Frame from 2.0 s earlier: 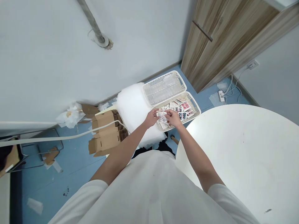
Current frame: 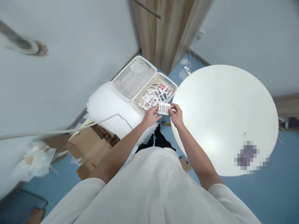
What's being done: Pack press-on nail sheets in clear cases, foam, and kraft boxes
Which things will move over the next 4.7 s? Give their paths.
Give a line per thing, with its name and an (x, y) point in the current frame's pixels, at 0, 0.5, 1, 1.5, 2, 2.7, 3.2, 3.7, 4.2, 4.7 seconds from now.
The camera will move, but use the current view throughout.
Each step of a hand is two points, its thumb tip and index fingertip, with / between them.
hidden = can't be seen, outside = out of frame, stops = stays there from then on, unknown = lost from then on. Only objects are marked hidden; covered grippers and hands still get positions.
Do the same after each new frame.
press-on nail sheet: (164, 109) (187, 132) (204, 145) (206, 145) (207, 144) (210, 144) (210, 144) hidden hidden hidden
clear hinged plastic case: hidden hidden hidden hidden hidden hidden hidden hidden (137, 71) (132, 75)
left hand: (161, 116)/(160, 104) (181, 134)/(185, 126) (198, 148)/(202, 140) (196, 150)/(202, 145) (197, 149)/(202, 143) (179, 134)/(179, 126) (134, 124)/(133, 119) (132, 103)/(131, 99) (137, 77)/(132, 75) (131, 79)/(126, 77)
right hand: (169, 109)/(170, 104) (187, 138)/(194, 130) (202, 149)/(208, 142) (200, 152)/(202, 146) (200, 151)/(202, 146) (199, 133)/(203, 126) (151, 120)/(149, 115) (146, 92)/(147, 88) (142, 72)/(142, 67) (133, 76)/(133, 71)

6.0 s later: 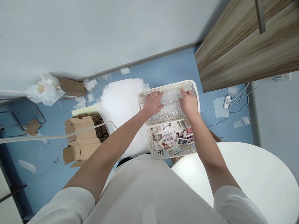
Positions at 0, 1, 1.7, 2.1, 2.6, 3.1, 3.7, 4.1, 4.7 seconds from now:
left hand: (164, 105)/(163, 94) (145, 110)/(144, 98) (144, 109)/(144, 100) (143, 111)/(141, 98) (158, 116)/(155, 101) (152, 112)/(147, 96) (148, 110)/(145, 99) (148, 110)/(145, 103) (147, 111)/(145, 104)
right hand: (181, 99)/(181, 89) (148, 110)/(144, 98) (145, 106)/(144, 98) (157, 117)/(150, 114) (162, 111)/(168, 97) (160, 107)/(167, 92) (147, 109)/(146, 100) (149, 112)/(145, 103) (150, 117)/(145, 108)

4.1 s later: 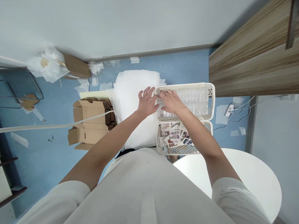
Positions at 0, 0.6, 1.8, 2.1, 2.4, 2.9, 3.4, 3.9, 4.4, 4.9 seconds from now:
clear hinged plastic case: hidden (161, 101) (168, 102) (168, 100) (166, 107) (159, 113) (161, 113) (156, 123) (160, 182) (171, 220)
left hand: (161, 105)/(158, 98) (159, 107)/(158, 99) (169, 104)/(168, 103) (159, 93)/(163, 99) (163, 109)/(160, 109) (153, 112)/(151, 114) (156, 115)/(154, 114) (149, 125)/(148, 124) (154, 180)/(162, 162) (164, 222)/(165, 211)
right hand: (161, 108)/(159, 98) (162, 113)/(159, 103) (171, 102)/(166, 95) (167, 96)/(170, 99) (172, 95)/(169, 92) (173, 106)/(179, 92) (183, 105)/(198, 94) (187, 109)/(211, 102) (153, 200)/(172, 189) outside/(174, 222)

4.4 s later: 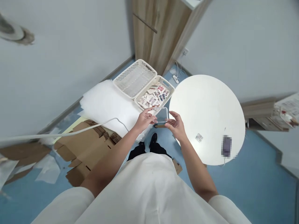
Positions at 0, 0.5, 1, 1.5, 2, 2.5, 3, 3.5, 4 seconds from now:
press-on nail sheet: (199, 138) (199, 138) (199, 138) (199, 138) (199, 138) (199, 138) (199, 135) (179, 115) (178, 112)
clear hinged plastic case: (161, 116) (197, 138) (208, 148) (208, 144) (204, 145) (203, 148) (212, 144) (200, 133) (199, 129)
left hand: (157, 117)/(154, 109) (195, 143)/(191, 139) (208, 147)/(203, 144) (207, 143)/(201, 141) (203, 142)/(199, 136) (200, 140)/(201, 138) (195, 145)/(198, 139) (179, 124)/(179, 116) (192, 136)/(194, 119)
right hand: (166, 125)/(171, 112) (199, 143)/(201, 140) (213, 147)/(211, 145) (207, 153)/(210, 144) (199, 150)/(204, 144) (210, 149)/(210, 148) (214, 149)/(213, 147) (200, 139)/(202, 136) (198, 136)/(200, 132)

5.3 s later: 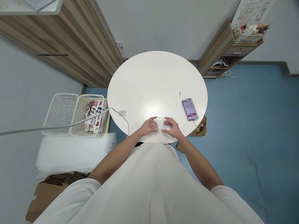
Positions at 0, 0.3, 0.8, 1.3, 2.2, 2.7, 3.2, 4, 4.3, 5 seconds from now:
clear hinged plastic case: (161, 124) (163, 124) (163, 123) (161, 121) (159, 121) (159, 119) (158, 113) stops
left hand: (159, 131)/(158, 118) (161, 132)/(160, 119) (161, 129)/(159, 122) (159, 132)/(156, 126) (154, 131)/(156, 127) (155, 131)/(155, 125) (155, 125)/(156, 122) (136, 124)/(133, 118) (122, 120)/(117, 111) (123, 119)/(122, 109)
right hand: (162, 131)/(164, 123) (165, 130)/(167, 123) (164, 129)/(166, 122) (164, 118)/(163, 120) (161, 123)/(162, 121) (163, 128)/(164, 124) (162, 123)/(161, 118) (150, 124)/(152, 116) (133, 121)/(132, 113) (127, 118)/(128, 110)

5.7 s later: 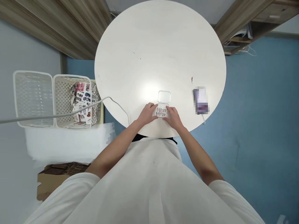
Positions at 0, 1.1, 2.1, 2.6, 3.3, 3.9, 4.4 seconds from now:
press-on nail sheet: (162, 112) (166, 105) (166, 107) (169, 119) (160, 134) (159, 137) (160, 135)
clear hinged plastic case: (164, 103) (164, 103) (166, 102) (169, 112) (160, 132) stops
left hand: (157, 117)/(159, 105) (163, 112)/(163, 100) (163, 108)/(159, 102) (163, 116)/(162, 110) (155, 131)/(155, 124) (153, 132)/(155, 126) (156, 138)/(156, 130)
right hand: (164, 118)/(165, 106) (169, 111)/(169, 99) (169, 112)/(171, 100) (173, 122)/(176, 109) (169, 131)/(166, 125) (166, 138)/(165, 130) (165, 137)/(170, 125)

